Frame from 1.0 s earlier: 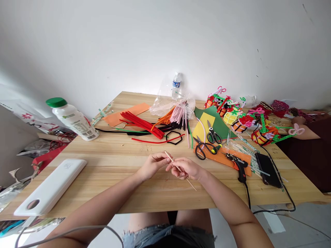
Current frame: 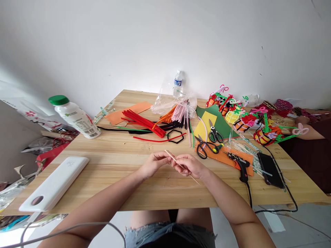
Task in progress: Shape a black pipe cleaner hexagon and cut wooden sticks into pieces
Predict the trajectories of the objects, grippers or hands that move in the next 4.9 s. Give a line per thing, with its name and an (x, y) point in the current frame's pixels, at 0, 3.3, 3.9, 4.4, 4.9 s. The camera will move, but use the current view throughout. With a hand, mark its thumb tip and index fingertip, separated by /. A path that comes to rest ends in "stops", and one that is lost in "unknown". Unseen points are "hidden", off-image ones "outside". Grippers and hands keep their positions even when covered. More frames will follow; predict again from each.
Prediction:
long wooden stick: (182, 167) (178, 157) stops
long black pipe cleaner: (117, 130) (117, 130) (117, 130) (117, 130) (106, 127)
right hand: (176, 162)/(173, 167) (172, 156)/(172, 161) stops

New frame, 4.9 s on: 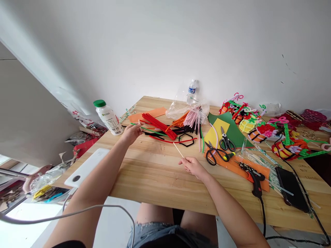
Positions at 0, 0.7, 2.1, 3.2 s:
long black pipe cleaner: (129, 127) hidden (137, 129) (140, 131)

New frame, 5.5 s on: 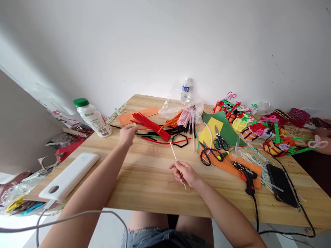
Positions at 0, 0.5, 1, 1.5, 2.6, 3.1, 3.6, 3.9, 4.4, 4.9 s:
long wooden stick: (178, 167) (179, 168) (176, 173) (179, 174) (179, 170) (178, 171) (180, 171) (181, 170) stops
short wooden stick piece: hidden (172, 148) (170, 152) (171, 154) (178, 168) (178, 169) (179, 169) stops
right hand: (174, 161)/(170, 169) (176, 162)/(170, 170) (174, 163)/(171, 167) (175, 164)/(174, 168) (179, 159)/(177, 161) (179, 159)/(177, 162) (179, 159)/(177, 161) stops

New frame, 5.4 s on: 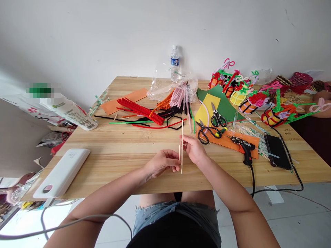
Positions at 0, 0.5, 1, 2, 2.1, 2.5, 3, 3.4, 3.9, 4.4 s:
long wooden stick: (182, 147) (184, 145) (185, 145) (184, 145) (184, 145) (184, 145) (184, 145) (184, 145) (178, 150) (175, 153)
short wooden stick piece: (179, 153) (182, 159) (183, 159) (183, 160) (183, 160) (183, 160) (183, 161) (183, 160) (170, 140) (169, 138)
left hand: (183, 162)/(180, 160) (187, 168)/(183, 166) (187, 170)/(184, 168) (187, 169)/(184, 170) (187, 170)/(184, 170) (187, 169)/(184, 170) (187, 168)/(184, 171) (187, 167)/(183, 170) (174, 145)/(173, 148) (172, 143)/(174, 145)
right hand: (182, 136)/(180, 137) (185, 134)/(183, 135) (185, 134)/(184, 135) (185, 134)/(184, 135) (185, 134)/(184, 135) (185, 134)/(184, 135) (185, 134)/(184, 135) (185, 134)/(183, 135) (175, 143)/(172, 146) (172, 144)/(170, 149)

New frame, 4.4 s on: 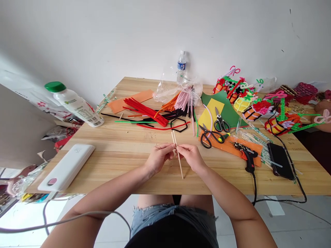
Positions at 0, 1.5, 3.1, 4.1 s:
long wooden stick: (178, 155) (178, 156) (179, 156) (179, 148)

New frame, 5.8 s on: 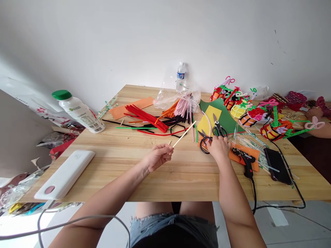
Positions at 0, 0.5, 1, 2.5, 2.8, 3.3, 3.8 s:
long wooden stick: (182, 136) (182, 135) (177, 129) (192, 146) stops
all-black scissors: (205, 141) (207, 140) (181, 156) stops
left hand: (174, 148)/(171, 151) (174, 146)/(170, 150) (165, 140)/(163, 141) (171, 153)/(173, 152) (170, 153)/(171, 155) stops
right hand: (209, 141)/(213, 140) (207, 143)/(212, 138) (178, 157)/(179, 147) (184, 158)/(179, 155) (183, 158)/(178, 153) stops

